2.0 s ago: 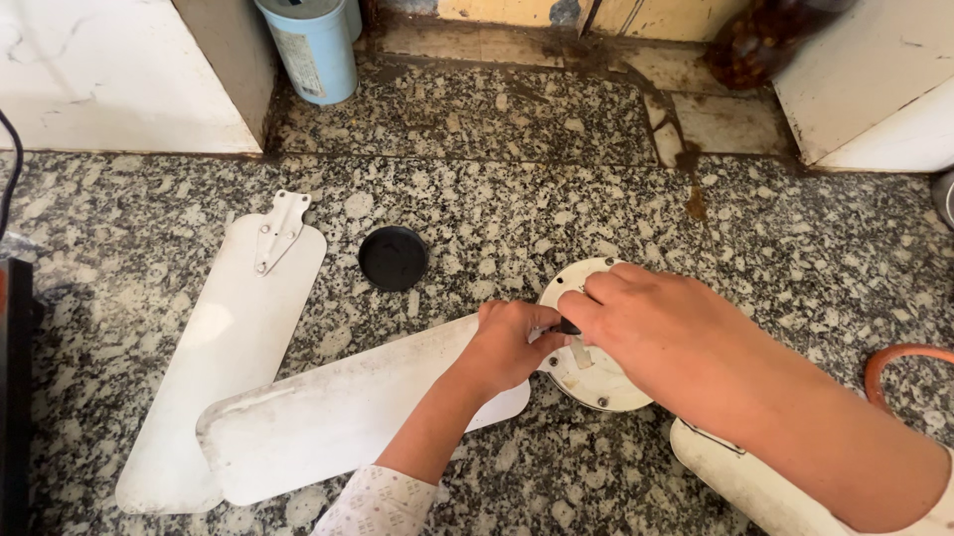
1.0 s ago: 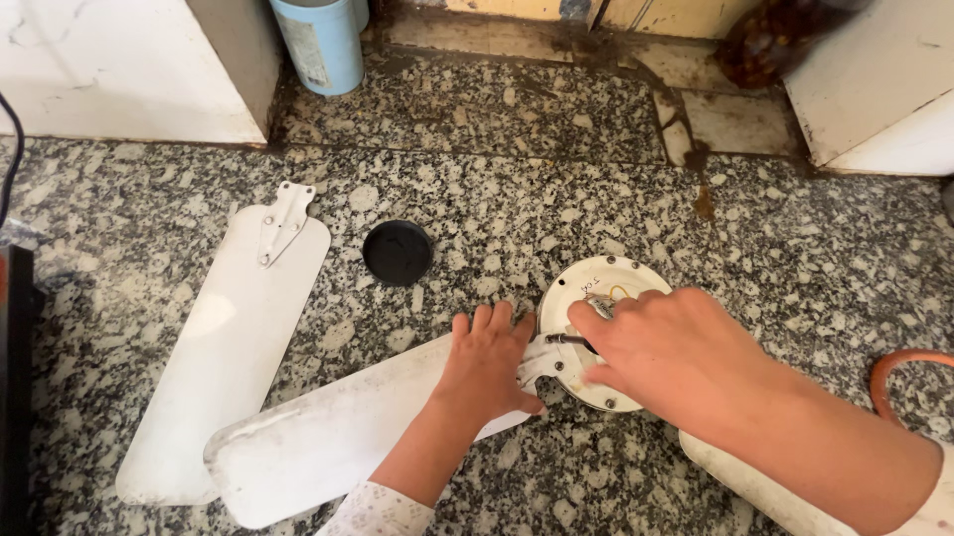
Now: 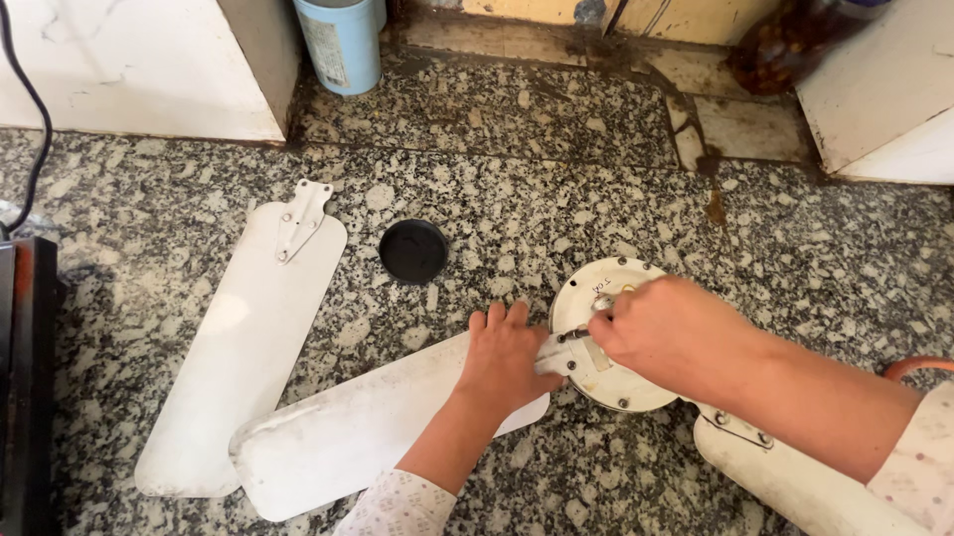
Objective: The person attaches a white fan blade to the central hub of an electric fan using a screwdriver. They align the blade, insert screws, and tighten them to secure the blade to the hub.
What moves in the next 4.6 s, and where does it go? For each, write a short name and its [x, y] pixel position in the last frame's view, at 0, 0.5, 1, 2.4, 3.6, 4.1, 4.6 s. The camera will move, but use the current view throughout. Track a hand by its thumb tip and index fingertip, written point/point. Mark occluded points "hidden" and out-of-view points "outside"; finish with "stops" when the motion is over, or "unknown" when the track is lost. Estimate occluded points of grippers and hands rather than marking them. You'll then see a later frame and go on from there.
white fan hub with two blades: [611, 331] [617, 328] [623, 343] [629, 356] [600, 343] [609, 347] [599, 348]
black-handled screwdriver: [581, 333] [595, 339] [604, 347] [593, 508] [610, 392] [637, 395] [601, 373]
left hand: [556, 383]/[541, 342] [557, 383]/[541, 341] [560, 386]/[543, 341] outside/[488, 445] [576, 391]/[522, 348] [581, 386]/[520, 332] [573, 400]/[515, 339]
right hand: [640, 335]/[629, 320] [632, 357]/[631, 357] [616, 351]/[626, 356] [613, 504]/[578, 492] [634, 404]/[615, 400] [644, 417]/[622, 393] [624, 403]/[602, 369]

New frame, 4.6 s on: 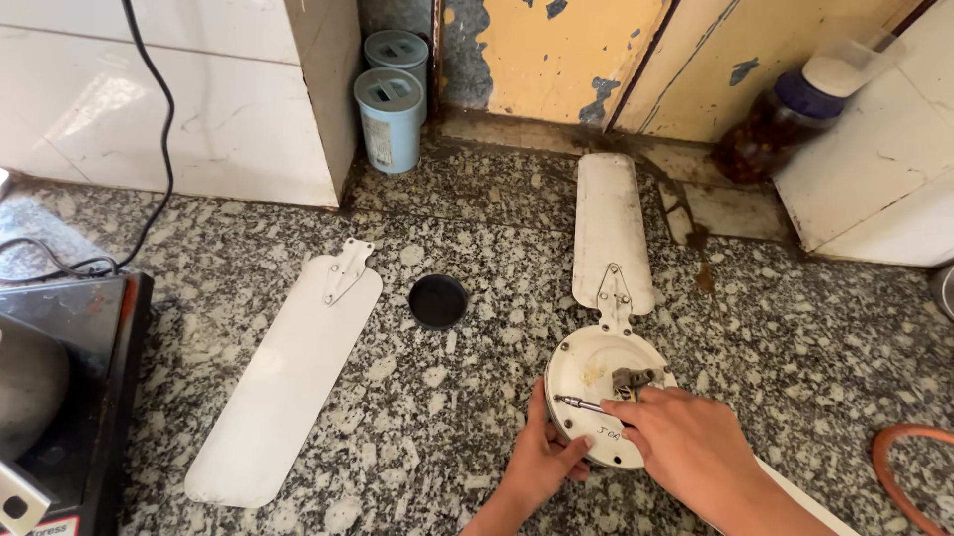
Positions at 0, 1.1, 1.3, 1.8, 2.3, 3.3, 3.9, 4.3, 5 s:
black-handled screwdriver: [608, 409] [578, 400] [573, 398] [590, 403] [587, 407] [596, 405] [574, 397] [577, 397] [586, 390]
right hand: [629, 436]/[610, 407] [614, 407]/[591, 391] [614, 408]/[598, 389] [601, 409]/[596, 402] [606, 426]/[623, 422] [613, 425]/[613, 387] [591, 400]/[623, 392] [592, 386]/[622, 393] [600, 399]/[612, 376]

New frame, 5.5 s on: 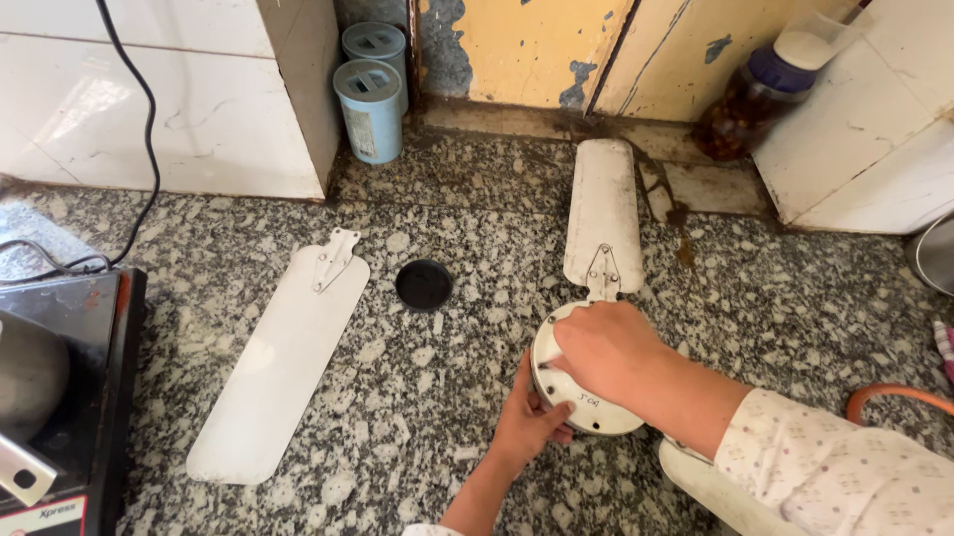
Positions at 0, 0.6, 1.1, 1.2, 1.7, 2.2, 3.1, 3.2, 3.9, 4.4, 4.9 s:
black-handled screwdriver: [546, 365] [565, 364] [563, 368] [560, 370] [562, 367] [553, 368] [568, 361] [567, 361] [583, 365] [635, 356] [620, 362]
left hand: [568, 404]/[525, 351] [572, 409]/[530, 351] [572, 407]/[528, 353] [570, 408]/[529, 354] [569, 409]/[527, 352] [565, 409]/[522, 351] [568, 406]/[516, 349] [567, 406]/[519, 340] [525, 368]/[538, 354] [518, 370]/[529, 367] [540, 364]/[529, 357]
right hand: [560, 366]/[583, 352] [588, 366]/[591, 352] [573, 382]/[593, 361] [558, 362]/[594, 365] [577, 370]/[589, 350] [567, 370]/[586, 352] [592, 355]/[584, 332] [583, 377]/[593, 351] [616, 357]/[597, 339] [644, 382]/[651, 349] [623, 382]/[629, 360]

